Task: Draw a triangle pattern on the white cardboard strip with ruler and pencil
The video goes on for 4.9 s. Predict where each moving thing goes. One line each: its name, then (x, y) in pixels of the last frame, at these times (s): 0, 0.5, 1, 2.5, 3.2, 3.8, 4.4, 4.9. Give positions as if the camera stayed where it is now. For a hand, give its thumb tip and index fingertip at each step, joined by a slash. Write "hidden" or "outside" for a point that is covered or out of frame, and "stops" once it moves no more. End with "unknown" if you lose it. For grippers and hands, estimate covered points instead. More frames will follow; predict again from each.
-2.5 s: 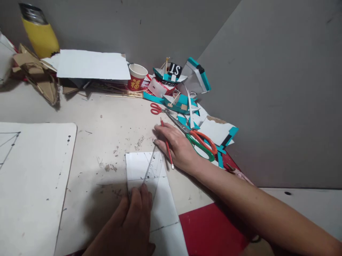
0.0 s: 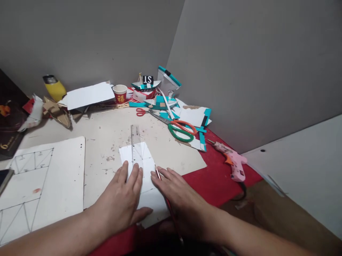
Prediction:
clear plastic ruler: (136, 148) (132, 148) (137, 157) (140, 150) (138, 152) stops
red pencil: (168, 202) (183, 200) (189, 187) (168, 156) (162, 160) (161, 161) stops
white cardboard strip with pencil lines: (145, 181) (149, 179) (154, 170) (152, 156) stops
left hand: (150, 209)/(143, 172) (155, 208)/(143, 170) (140, 158)/(137, 144) (120, 146)/(126, 148) (125, 144)/(128, 144) (124, 148)/(127, 146) stops
right hand: (161, 234)/(150, 178) (172, 210)/(158, 179) (173, 195)/(169, 159) (155, 148)/(148, 141) (152, 157)/(146, 152) (153, 158)/(145, 153) (152, 158)/(145, 153) (150, 158)/(145, 153)

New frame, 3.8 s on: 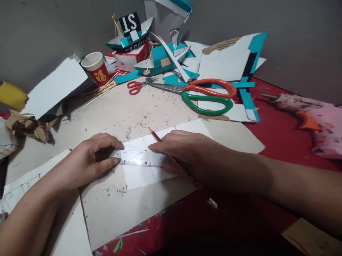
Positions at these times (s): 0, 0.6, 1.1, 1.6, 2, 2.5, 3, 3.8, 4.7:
red pencil: (180, 166) (177, 167) (176, 166) (175, 165) (174, 165) (175, 165) (182, 165) (161, 182) (168, 192)
left hand: (119, 158)/(123, 151) (122, 159)/(127, 150) (121, 161)/(127, 151) (117, 162)/(127, 151) (117, 161)/(126, 152) (131, 155)/(133, 147) (131, 160)/(140, 151) stops
right hand: (166, 162)/(152, 157) (164, 163)/(153, 158) (161, 162)/(152, 158) (162, 163)/(153, 158) (162, 162)/(154, 159) (163, 162)/(148, 155) (164, 163)/(145, 147) (135, 173)/(137, 181) (147, 179)/(142, 187)

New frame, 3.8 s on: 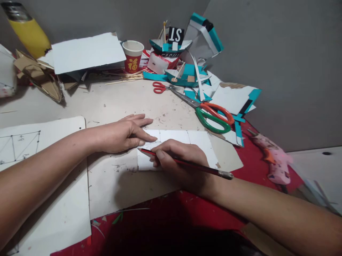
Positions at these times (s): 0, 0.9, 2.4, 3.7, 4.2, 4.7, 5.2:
clear plastic ruler: (150, 147) (150, 148) hidden (155, 146) (145, 124) (130, 103) (125, 96)
red pencil: (183, 163) (180, 175) (206, 191) hidden (235, 153) (206, 142) (208, 147)
right hand: (158, 152)/(154, 160) (159, 162)/(155, 168) (176, 167)/(174, 174) unknown

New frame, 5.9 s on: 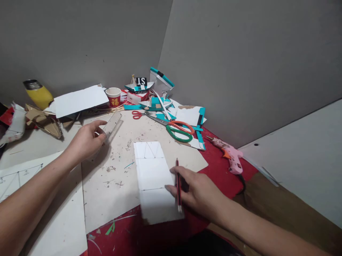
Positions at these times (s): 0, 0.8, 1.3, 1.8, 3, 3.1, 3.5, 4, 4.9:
clear plastic ruler: (112, 124) (121, 138) (114, 148) (134, 160) (135, 163) stops
red pencil: (178, 185) (167, 164) (167, 136) (175, 133) (173, 134) (173, 134) (174, 134) (169, 143) (171, 141)
white cardboard strip with pencil lines: (156, 178) (151, 187) stops
left hand: (107, 136)/(108, 125) (122, 140)/(119, 129) (115, 144)/(115, 133) (136, 154)/(134, 146) (131, 165)/(143, 147) stops
right hand: (169, 186)/(170, 175) (156, 165)/(153, 149) (155, 133)/(147, 141) (156, 129)/(154, 133) (157, 130)/(154, 135) (157, 130)/(154, 135) (157, 131)/(154, 134) (152, 146)/(151, 146) (152, 145)/(152, 147)

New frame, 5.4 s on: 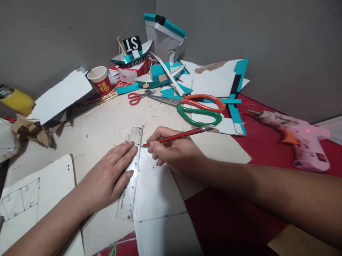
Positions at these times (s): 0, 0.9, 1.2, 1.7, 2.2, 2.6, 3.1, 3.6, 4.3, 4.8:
red pencil: (177, 136) (177, 136) (176, 136) (176, 137) (176, 139) (175, 141) (175, 144) (176, 146) (177, 154) (178, 158)
right hand: (149, 147)/(151, 148) (150, 146)/(150, 148) (149, 146)/(149, 148) (150, 146)/(151, 150) (151, 149)/(150, 153) (151, 151)/(151, 156) (150, 155)/(151, 160) (152, 158)/(150, 163) (153, 164)/(150, 170) (152, 167)/(151, 175)

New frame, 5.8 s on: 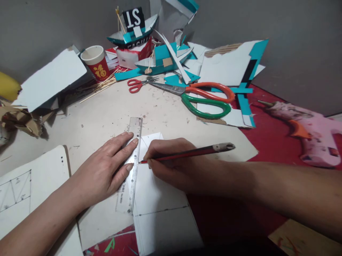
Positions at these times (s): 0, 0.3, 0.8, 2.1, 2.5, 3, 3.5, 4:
clear plastic ruler: (131, 164) (131, 164) (130, 164) (139, 178) (140, 176) (140, 181) (137, 166) (132, 163)
red pencil: (185, 154) (186, 155) (187, 155) (184, 144) (183, 144) (180, 148) (179, 151) (174, 184)
left hand: (131, 166)/(138, 143) (131, 166)/(139, 143) (130, 165)/(137, 142) (121, 163)/(120, 138) (117, 170)/(116, 148) (105, 171)/(120, 161) (104, 162)/(118, 153) (105, 150)/(106, 149)
right hand: (152, 161)/(145, 169) (153, 161)/(145, 170) (153, 161)/(148, 170) (155, 138)/(147, 119) (155, 142)/(146, 122) (154, 145)/(145, 125) (152, 146)/(144, 127) (155, 178)/(148, 176)

